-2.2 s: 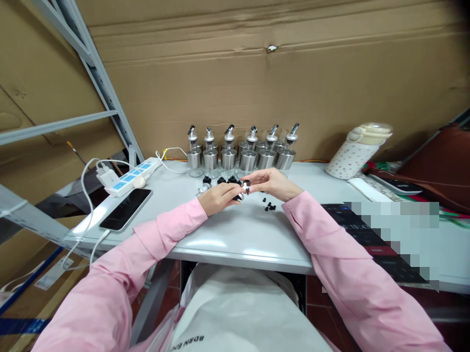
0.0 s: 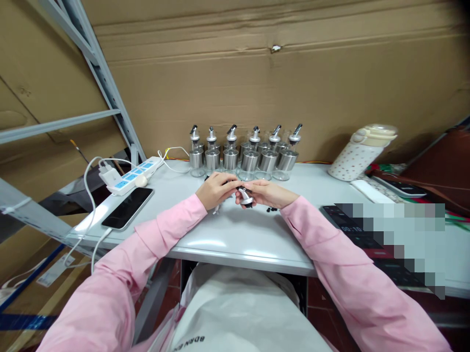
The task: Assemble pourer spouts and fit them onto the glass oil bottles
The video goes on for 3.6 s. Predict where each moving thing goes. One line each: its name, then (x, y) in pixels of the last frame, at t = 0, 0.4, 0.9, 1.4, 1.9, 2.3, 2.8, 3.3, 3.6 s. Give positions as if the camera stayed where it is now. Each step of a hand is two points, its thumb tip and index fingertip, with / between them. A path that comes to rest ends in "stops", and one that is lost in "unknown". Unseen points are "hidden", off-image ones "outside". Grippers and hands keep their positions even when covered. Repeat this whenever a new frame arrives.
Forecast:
steel pourer spout with black stopper: (245, 197) (247, 191) (249, 190) (250, 191) (250, 192) (247, 193) (242, 186) (243, 188) (241, 185)
left hand: (235, 190)/(242, 184) (236, 189)/(236, 184) (238, 192)/(236, 186) (240, 196)/(236, 185) (239, 193)/(236, 188) (235, 189)/(233, 186) (233, 186)/(229, 188) (235, 191)/(230, 189) (233, 188)/(232, 185)
right hand: (245, 185)/(238, 195) (242, 185)/(240, 193) (245, 186)/(246, 189) (245, 186)/(247, 191) (244, 184)/(247, 192) (241, 180)/(242, 192) (240, 177)/(241, 182) (241, 178)/(248, 184) (237, 189)/(239, 188)

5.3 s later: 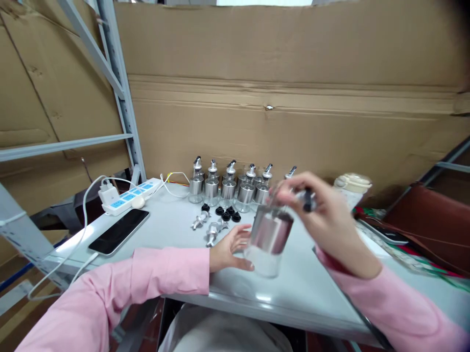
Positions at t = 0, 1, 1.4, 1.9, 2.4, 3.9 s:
steel pourer spout with black stopper: (307, 199) (254, 203) (261, 205) (264, 210) (263, 211) (259, 219)
glass oil bottle with steel sleeve: (269, 238) (246, 246) stops
left hand: (257, 282)/(256, 230) (256, 275)/(256, 246) (257, 276)/(254, 247) (257, 276)/(254, 250) stops
right hand: (284, 186)/(287, 188) (247, 171)/(240, 200) (254, 176)/(253, 188) (266, 168)/(256, 181) (270, 157)/(267, 189) (258, 180)/(261, 205)

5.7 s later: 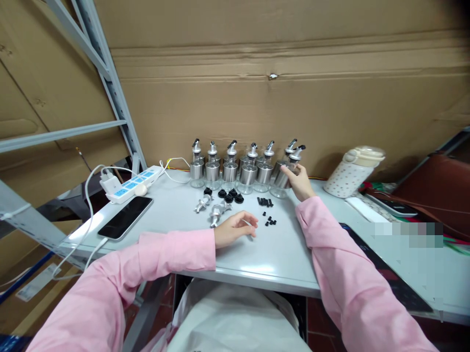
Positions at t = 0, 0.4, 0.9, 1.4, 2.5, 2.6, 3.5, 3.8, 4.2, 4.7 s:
steel pourer spout with clear stem: (226, 206) (226, 206) (226, 206) (226, 206) (228, 207) (229, 208) (250, 197) (251, 196) (246, 198) (245, 198)
left hand: (258, 230)/(256, 224) (259, 232)/(257, 225) (232, 195)/(234, 186) (204, 180)/(204, 174) (213, 189)/(214, 191) (216, 191)/(217, 192) (231, 215)/(231, 207) (231, 218)/(232, 204) (234, 212)/(235, 200) (233, 216)/(236, 202)
right hand: (282, 168)/(291, 163) (289, 162)/(284, 170) (282, 165)/(288, 165) (256, 169)/(245, 179) (233, 212)/(227, 208) (233, 214)/(229, 210) (250, 189)/(259, 199) (251, 186)/(260, 196) (245, 190)/(256, 201) (246, 189)/(257, 200)

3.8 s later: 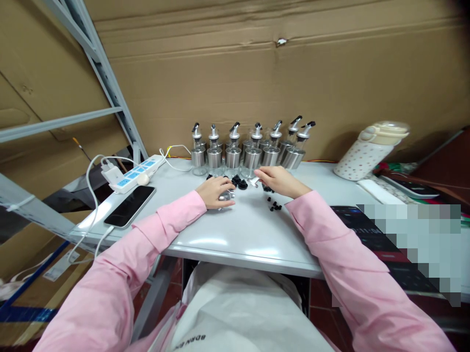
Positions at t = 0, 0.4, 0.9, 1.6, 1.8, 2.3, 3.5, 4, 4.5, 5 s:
steel pourer spout with clear stem: (254, 181) (249, 183) (248, 183) (248, 183) (248, 188) (246, 193) (243, 198) stops
small black spout cap: hidden hidden hidden hidden hidden (268, 200) (264, 201) (264, 207) (263, 207) (252, 191)
left hand: (235, 204)/(235, 191) (237, 198)/(238, 186) (236, 202)/(239, 188) (239, 199)/(241, 184) (244, 198)/(243, 189) (248, 210)/(251, 194) (246, 207)/(247, 198) stops
right hand: (255, 171)/(264, 181) (248, 175)/(260, 186) (249, 174)/(261, 185) (248, 175)/(259, 187) (244, 177)/(258, 188) (242, 184)/(255, 193) (269, 199)/(264, 198) (266, 204)/(259, 201) (264, 207)/(261, 204) (254, 192)/(254, 193)

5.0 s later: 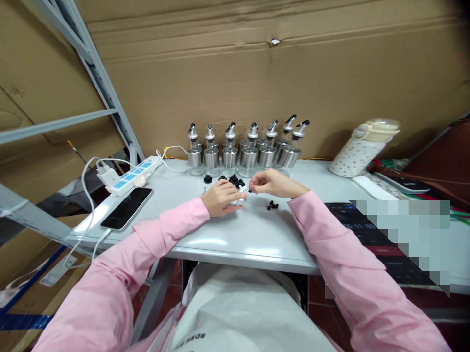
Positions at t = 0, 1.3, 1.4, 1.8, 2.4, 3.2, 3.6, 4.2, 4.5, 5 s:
right hand: (251, 191)/(251, 192) (247, 188)/(246, 188) (247, 188)/(247, 188) (247, 187)/(247, 187) (249, 191)/(250, 187) (250, 188)/(238, 179) (251, 191)/(241, 188) (252, 193)/(243, 191) (251, 194)/(243, 192) (248, 189)/(241, 189)

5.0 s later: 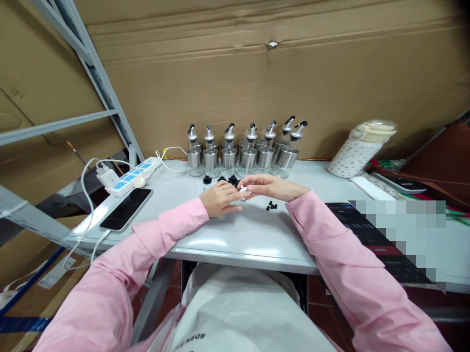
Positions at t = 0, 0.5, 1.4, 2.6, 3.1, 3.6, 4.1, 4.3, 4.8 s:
steel pourer spout with clear stem: (243, 192) (247, 177) (247, 176) (245, 180) (243, 183) (242, 185) (240, 187) (240, 185) (238, 183)
black ribbed rubber stopper: (207, 180) (207, 180) (207, 180) (238, 187) (239, 186) (239, 187) (237, 190) (237, 187) (234, 183)
left hand: (242, 210)/(248, 196) (206, 179)/(207, 174) (206, 181)/(206, 177) (236, 194)/(236, 192) (236, 194)/(238, 190) (233, 194)/(234, 195) (233, 196)/(232, 197) (233, 192)/(237, 189) (230, 187)/(233, 184)
right hand: (246, 190)/(239, 189) (251, 171)/(251, 172) (252, 170)/(252, 171) (247, 174)/(248, 176) (243, 177)/(244, 178) (242, 179)/(242, 181) (240, 182)/(241, 183) (240, 180)/(240, 183) (237, 182)/(237, 187)

